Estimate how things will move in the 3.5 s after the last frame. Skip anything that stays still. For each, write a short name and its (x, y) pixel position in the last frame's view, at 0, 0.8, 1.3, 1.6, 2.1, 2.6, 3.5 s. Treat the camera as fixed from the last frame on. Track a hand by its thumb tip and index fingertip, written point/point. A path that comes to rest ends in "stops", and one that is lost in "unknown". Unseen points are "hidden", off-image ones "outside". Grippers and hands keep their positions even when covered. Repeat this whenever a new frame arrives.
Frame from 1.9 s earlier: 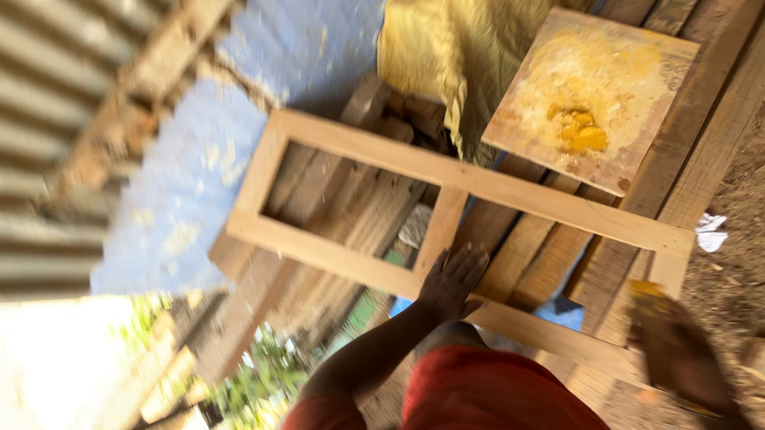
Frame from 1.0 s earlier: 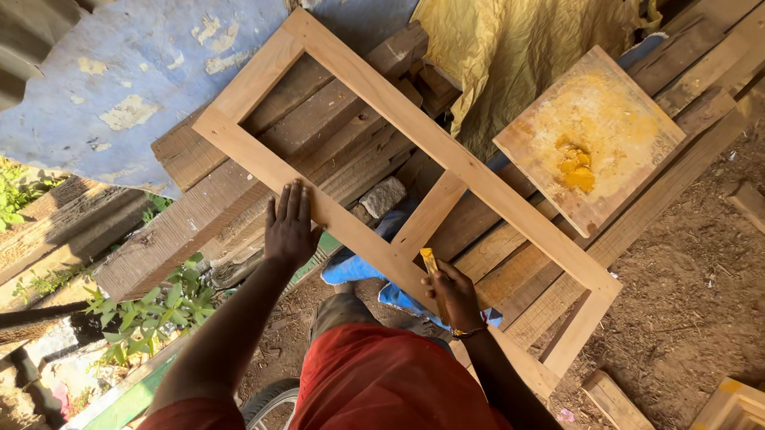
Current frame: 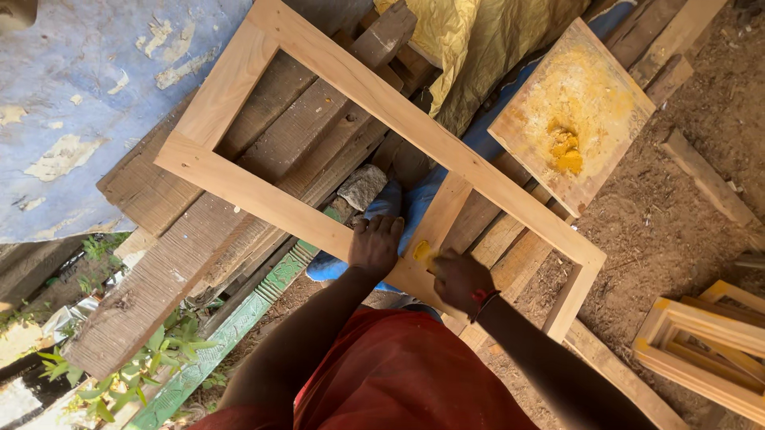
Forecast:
small putty scraper with yellow filler: (435, 260) (418, 259) (430, 259) (425, 256) (428, 258) (414, 256) (431, 265)
right hand: (437, 276)/(433, 259) (423, 277)/(423, 265) (429, 264)/(430, 256) (428, 276)/(423, 254) (430, 280)/(425, 261) (415, 262)/(416, 249) (437, 282)/(434, 269)

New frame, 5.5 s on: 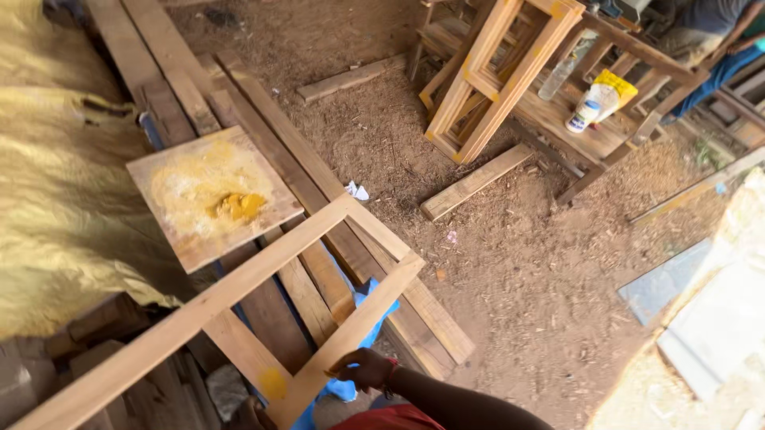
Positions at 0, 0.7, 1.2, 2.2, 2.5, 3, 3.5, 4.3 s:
small putty scraper with yellow filler: (333, 371) (333, 400) (293, 395) (325, 373) (318, 389) (299, 393) (325, 375) (298, 384)
right hand: (342, 375)/(335, 374) (341, 408)/(326, 389) (300, 417)/(287, 395) (322, 381)/(329, 371) (312, 395)/(319, 386) (309, 422)/(296, 395) (324, 384)/(326, 374) (309, 409)/(298, 387)

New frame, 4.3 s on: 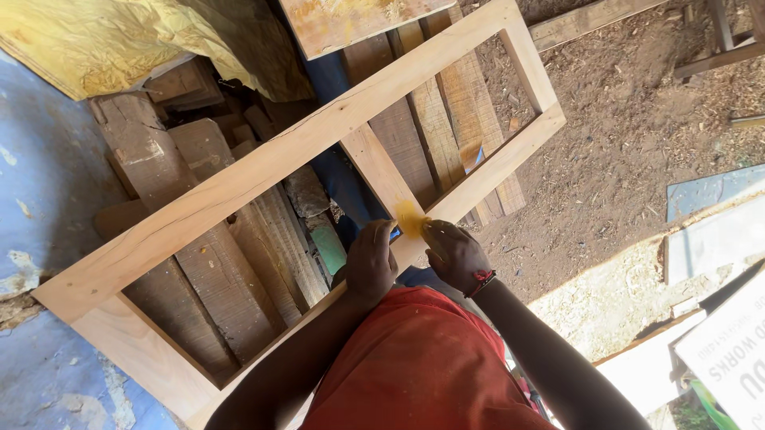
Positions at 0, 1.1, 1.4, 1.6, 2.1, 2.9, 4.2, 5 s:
small putty scraper with yellow filler: (422, 227) (418, 234) (408, 251) (411, 245) (412, 239) (411, 249) (421, 238) (426, 229)
left hand: (386, 242)/(391, 219) (388, 252)/(390, 226) (377, 251)/(374, 227) (382, 249)/(380, 227) (386, 250)/(388, 227) (384, 247)/(381, 239) stops
right hand: (430, 252)/(423, 230) (417, 233)/(421, 232) (408, 267)/(404, 251) (420, 269)/(407, 247) (414, 268)/(407, 246) (409, 257)/(406, 252) (425, 252)/(420, 232) (421, 235)/(421, 223)

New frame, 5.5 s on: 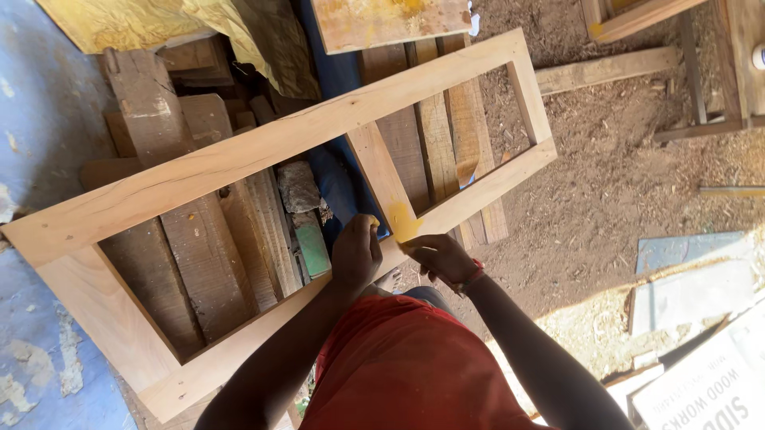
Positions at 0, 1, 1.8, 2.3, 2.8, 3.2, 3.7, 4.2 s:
small putty scraper with yellow filler: (406, 246) (424, 240) (409, 235) (408, 231) (412, 236) (414, 237) (400, 205) (395, 180)
left hand: (375, 227)/(375, 223) (380, 222)/(373, 226) (385, 221)/(378, 224) (384, 223)/(377, 224) (383, 220)/(377, 221) (376, 222)/(375, 220) (362, 221)/(360, 219) (335, 218)/(329, 217)
right hand: (411, 251)/(404, 251) (434, 248)/(421, 232) (408, 255)/(403, 240) (408, 239)/(414, 226) (410, 250)/(410, 237) (412, 247)/(415, 239) (412, 211)/(402, 204) (412, 188)/(398, 177)

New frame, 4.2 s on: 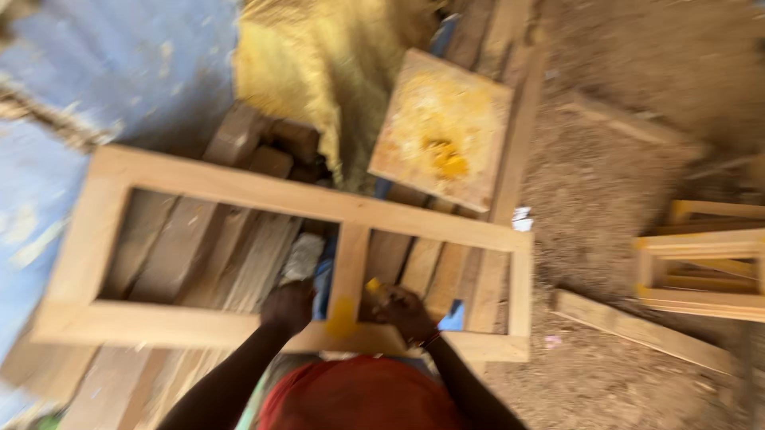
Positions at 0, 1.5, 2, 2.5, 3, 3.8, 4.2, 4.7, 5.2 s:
small putty scraper with yellow filler: (375, 289) (369, 280) (355, 270) (362, 295) (368, 302) (360, 306) (347, 294) (378, 295) (372, 285)
right hand: (385, 302)/(380, 288) (375, 307)/(371, 282) (356, 282)/(356, 264) (364, 308)/(368, 298) (372, 302)/(376, 293) (367, 313)/(362, 300) (351, 303)/(352, 291) (377, 299)/(382, 291) (371, 293)/(373, 281)

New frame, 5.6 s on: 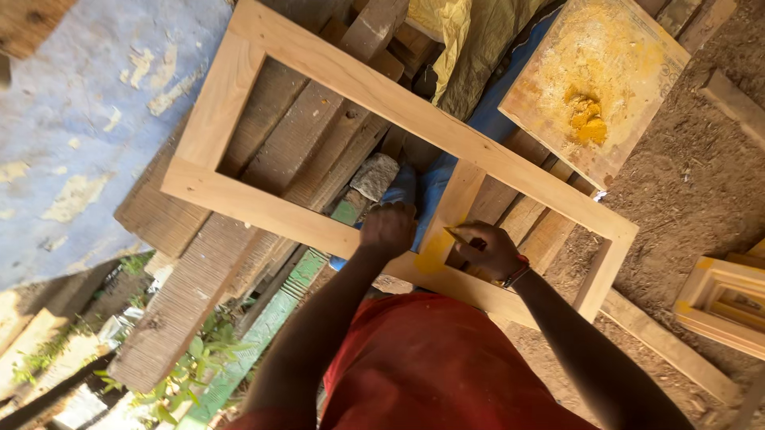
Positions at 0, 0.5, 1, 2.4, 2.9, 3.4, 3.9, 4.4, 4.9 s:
small putty scraper with yellow filler: (455, 234) (444, 234) (437, 238) (466, 208) (471, 189) (465, 184) (468, 185) (467, 182) (469, 176)
right hand: (458, 245)/(454, 228) (448, 252)/(444, 231) (437, 244)/(438, 243) (463, 216)/(461, 201) (471, 211)/(464, 189) (464, 189)/(467, 181) (476, 206)/(470, 185) (473, 204)/(463, 183) (466, 185)/(467, 178)

